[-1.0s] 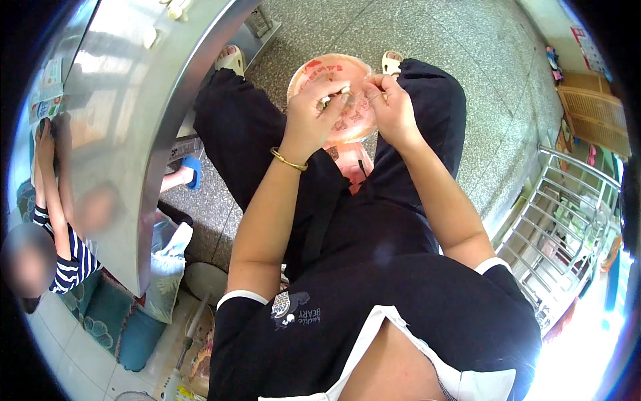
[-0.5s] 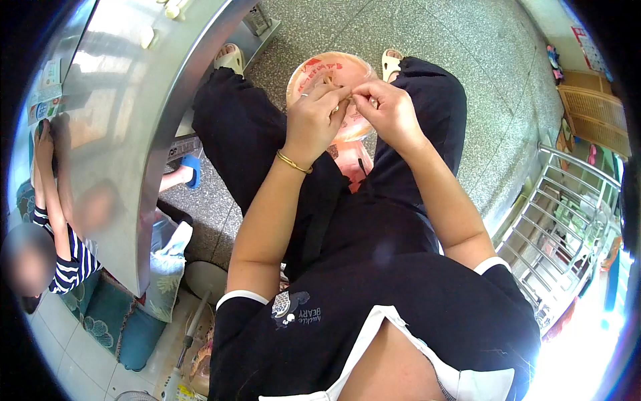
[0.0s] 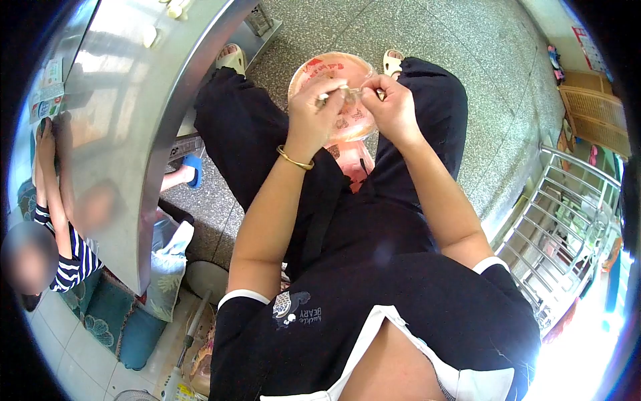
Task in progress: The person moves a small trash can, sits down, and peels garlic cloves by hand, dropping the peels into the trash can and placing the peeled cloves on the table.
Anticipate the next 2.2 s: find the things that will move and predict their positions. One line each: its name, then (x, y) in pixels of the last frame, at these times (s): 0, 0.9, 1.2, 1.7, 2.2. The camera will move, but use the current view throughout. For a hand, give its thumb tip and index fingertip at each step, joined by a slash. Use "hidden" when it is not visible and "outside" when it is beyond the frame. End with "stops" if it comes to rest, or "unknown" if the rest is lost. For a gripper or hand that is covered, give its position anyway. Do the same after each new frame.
peeled white garlic clove: (344, 86) (187, 15) hidden hidden hidden
partial garlic bulb: (322, 98) (188, 50) (146, 41) (322, 90) (330, 103)
brownish unpeeled garlic clove: (380, 94) hidden hidden (360, 94) (352, 93)
left hand: (343, 94)/(347, 83) (160, 25)/(164, 23) (115, 36)/(134, 23) (323, 62)/(325, 53) (352, 100)/(345, 91)
right hand: (364, 92)/(363, 91) (356, 96)/(365, 99) (351, 103)/(360, 102) (383, 72)/(350, 76) (371, 81)/(350, 76)

